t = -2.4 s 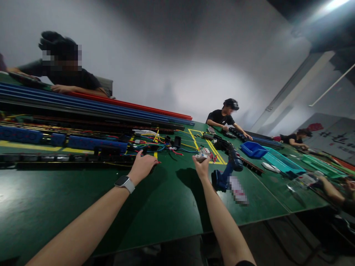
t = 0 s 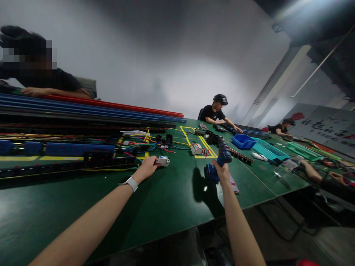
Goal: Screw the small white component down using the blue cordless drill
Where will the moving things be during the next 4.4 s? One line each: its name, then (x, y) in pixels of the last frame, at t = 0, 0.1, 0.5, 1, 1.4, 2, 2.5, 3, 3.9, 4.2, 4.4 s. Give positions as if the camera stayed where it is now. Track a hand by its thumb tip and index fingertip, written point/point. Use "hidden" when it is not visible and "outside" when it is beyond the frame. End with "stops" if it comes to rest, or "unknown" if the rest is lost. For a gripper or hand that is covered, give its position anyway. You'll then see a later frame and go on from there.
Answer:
blue cordless drill: (220, 163) (220, 162) (215, 166) (185, 189) (181, 190) (180, 190) (177, 193) stops
small white component: (163, 161) (163, 161) (164, 162) (159, 159) (157, 160) stops
long black rail with wires: (80, 168) (77, 167) (70, 168) (70, 172) (68, 173) (67, 173) (63, 174) (64, 173) (70, 172) (71, 172) (67, 171)
right hand: (215, 159)/(220, 158) (214, 155)/(217, 154) (208, 158)/(210, 157) (174, 178)/(174, 177) (169, 180)/(170, 176) (167, 182)/(168, 177) (167, 185)/(168, 185) stops

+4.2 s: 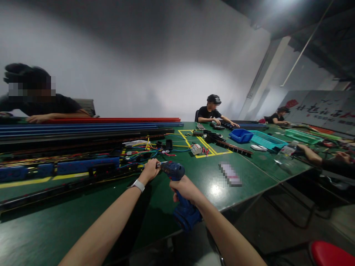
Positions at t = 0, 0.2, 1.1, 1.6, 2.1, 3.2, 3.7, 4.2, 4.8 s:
blue cordless drill: (181, 192) (182, 192) (182, 192) (182, 192) (182, 192) (191, 186) stops
long black rail with wires: (82, 186) (79, 186) (74, 189) (75, 189) (76, 188) (83, 184) (86, 184) (87, 183) (88, 183)
left hand: (159, 166)/(159, 165) (159, 166)/(159, 165) (160, 166)/(160, 165) (161, 166)/(160, 165) (160, 166)/(160, 165) (165, 165)/(164, 164) (165, 165)/(164, 164) (166, 165)/(167, 163) (166, 164)/(167, 162)
right hand: (171, 187)/(173, 186) (171, 186)/(172, 186) (171, 186)/(173, 186) (171, 186)/(173, 187) (171, 185)/(173, 185) (180, 181)/(182, 180) stops

